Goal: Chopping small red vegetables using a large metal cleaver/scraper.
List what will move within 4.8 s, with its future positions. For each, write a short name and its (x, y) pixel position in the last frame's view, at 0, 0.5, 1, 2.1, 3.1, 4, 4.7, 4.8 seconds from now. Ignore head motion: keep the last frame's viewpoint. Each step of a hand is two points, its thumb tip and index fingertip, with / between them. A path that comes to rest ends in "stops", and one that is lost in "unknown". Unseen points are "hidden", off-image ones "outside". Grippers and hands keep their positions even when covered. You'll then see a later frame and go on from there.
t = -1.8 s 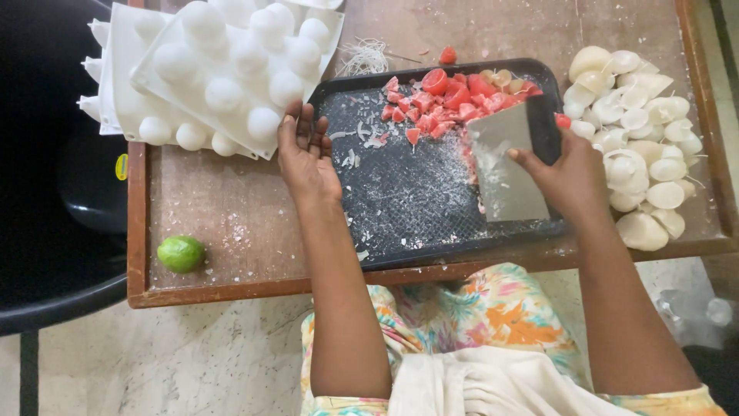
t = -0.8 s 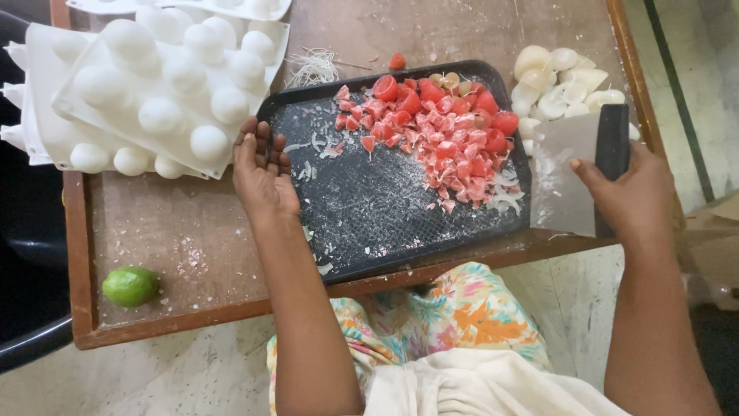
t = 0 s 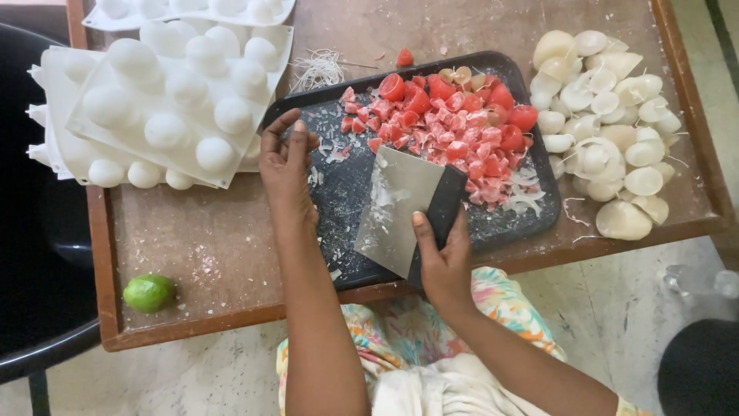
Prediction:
metal scraper with black handle: (406, 216) (401, 207) (413, 208) (414, 199) (370, 193) (367, 191) (365, 186) (371, 187)
small red piece: (405, 57) (405, 57) hidden (370, 212) (362, 223) stops
left hand: (305, 125)/(299, 116) (395, 61)/(395, 49) (412, 56)/(411, 50) (376, 215)/(359, 188) (321, 179)/(311, 171) (366, 163)/(351, 142) (363, 164)/(353, 140) (352, 164)/(342, 136)
right hand: (420, 217)/(429, 197) (406, 214)/(428, 196) (415, 210)/(429, 191) (421, 203)/(436, 177) (381, 201)/(383, 169) (372, 202)/(376, 164) (371, 201)/(375, 166) (379, 195)/(386, 168)

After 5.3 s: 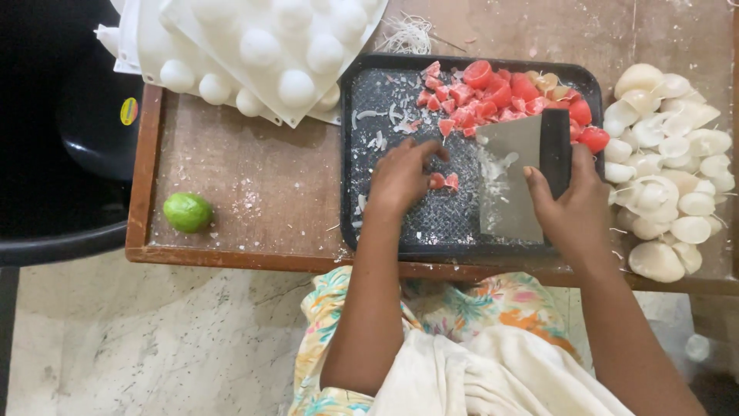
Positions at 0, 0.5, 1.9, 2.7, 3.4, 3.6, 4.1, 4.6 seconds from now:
metal scraper with black handle: (523, 176) (481, 169) (463, 163) (458, 152) (448, 179) (493, 161) (578, 116) (634, 103)
left hand: (439, 183)/(441, 157) (441, 185)/(425, 175) (428, 92)/(441, 80) (463, 112)/(464, 94) (339, 79)/(377, 67) (344, 72)/(378, 69) (419, 90)/(425, 86) (485, 83)/(510, 42)
right hand: (529, 172)/(557, 161) (487, 169)/(514, 162) (466, 180)/(497, 148) (458, 171)/(482, 140) (455, 178)/(479, 156) (501, 156)/(524, 138) (588, 110)/(618, 103) (645, 98)/(672, 97)

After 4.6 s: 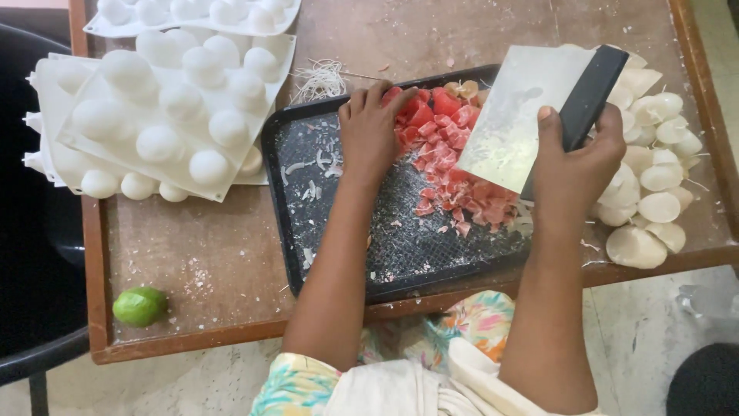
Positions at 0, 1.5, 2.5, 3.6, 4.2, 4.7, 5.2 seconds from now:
metal scraper with black handle: (538, 119) (382, 171) (365, 185) (387, 187) (386, 192) (386, 196) (390, 187)
red cup-shaped piece: (394, 98) (371, 207) (367, 229) stops
left hand: (399, 125)/(408, 84) (379, 219)/(352, 189) (357, 164)/(330, 121) (373, 147)/(376, 133) (377, 151)/(380, 132) (393, 172)/(401, 153) (368, 140)/(372, 119)
right hand: (546, 112)/(574, 105) (388, 180)/(408, 155) (370, 189)/(379, 150) (376, 174)/(382, 146) (375, 176)/(387, 150) (390, 193)/(406, 156) (378, 165)/(386, 141)

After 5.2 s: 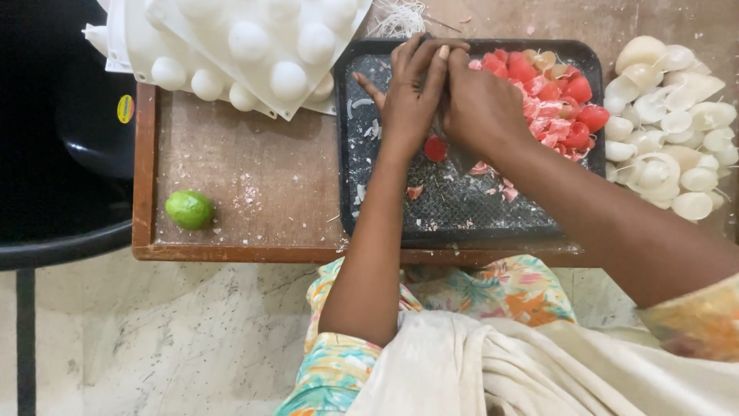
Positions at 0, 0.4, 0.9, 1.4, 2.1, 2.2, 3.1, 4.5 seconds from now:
metal scraper with black handle: (450, 116) (443, 113) (459, 111) (500, 82) (519, 96) (511, 102) (461, 104) (439, 109)
red cup-shaped piece: (435, 148) (435, 148) (435, 148) (435, 148) (422, 138) (423, 134) (422, 146) (421, 153)
left hand: (444, 58)/(446, 43) (456, 84)/(458, 72) (443, 64)/(454, 54) (390, 166)/(406, 112) (430, 158)/(421, 125) (430, 150)/(417, 123) (418, 157)/(406, 146) (412, 154)/(407, 150)
right hand: (445, 89)/(459, 65) (443, 117)/(466, 78) (455, 117)/(478, 94) (508, 66)/(527, 51) (522, 91)/(549, 66) (516, 94)/(541, 73) (463, 109)/(491, 95) (445, 117)/(476, 79)

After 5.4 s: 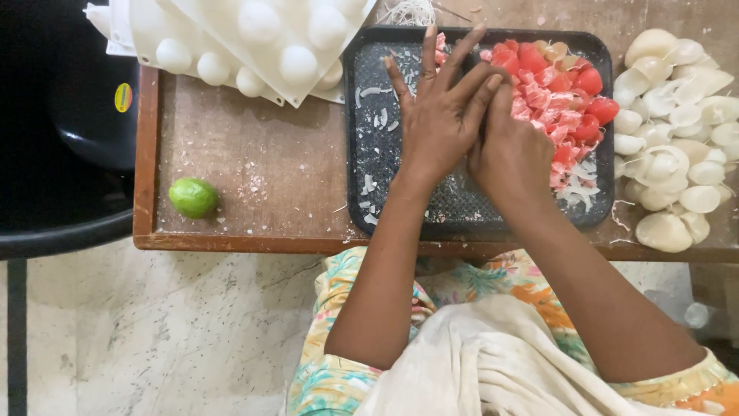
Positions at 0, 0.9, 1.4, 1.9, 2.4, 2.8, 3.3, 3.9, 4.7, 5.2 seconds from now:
metal scraper with black handle: (476, 127) (464, 127) (464, 131) (452, 118) (483, 110) (453, 112) (439, 128) (434, 130) (433, 128) (458, 106)
left hand: (495, 84)/(499, 69) (474, 78)/(481, 62) (474, 83)/(486, 71) (467, 70)/(475, 50) (390, 36)/(394, 24) (330, 31)/(342, 26) (364, 37)/(416, 26) (387, 42)/(435, 34) (422, 77)/(440, 55) (366, 25)/(393, 6)
right hand: (473, 125)/(509, 73) (466, 125)/(490, 77) (462, 135)/(491, 81) (461, 111)/(479, 71) (487, 100)/(509, 86) (467, 129)/(477, 95) (450, 145)/(452, 115) (443, 147)/(447, 118) (421, 139)/(436, 123) (465, 114)/(482, 92)

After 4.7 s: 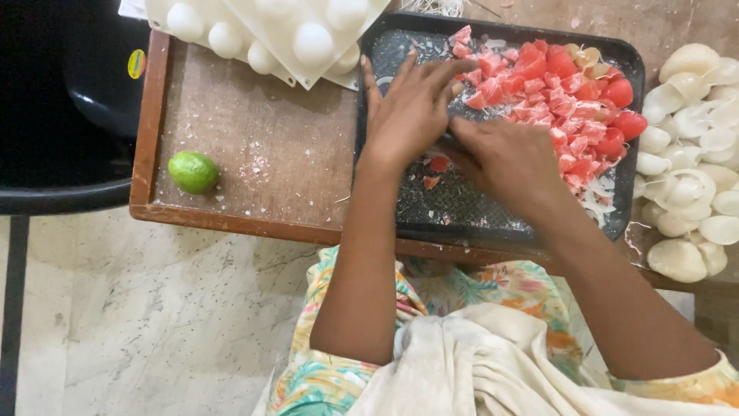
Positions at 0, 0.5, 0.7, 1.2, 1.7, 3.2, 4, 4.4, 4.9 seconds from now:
metal scraper with black handle: (456, 141) (487, 121) (556, 98) (504, 115) (512, 122) (525, 79) (480, 127) (646, 76) (668, 82)
left hand: (451, 85)/(472, 63) (396, 27)/(426, 5) (372, 26)/(401, 1) (393, 26)/(432, 15) (516, 85)/(529, 56) (346, 3)/outside (273, 24)/outside (290, 10)/outside (418, 15)/(416, 16)
right hand: (442, 153)/(460, 137) (494, 131)/(515, 108) (556, 98)/(590, 85) (508, 119)/(537, 109) (501, 124)/(526, 106) (524, 86)/(557, 70) (485, 124)/(503, 102) (643, 69)/(661, 70) (682, 67)/(694, 67)

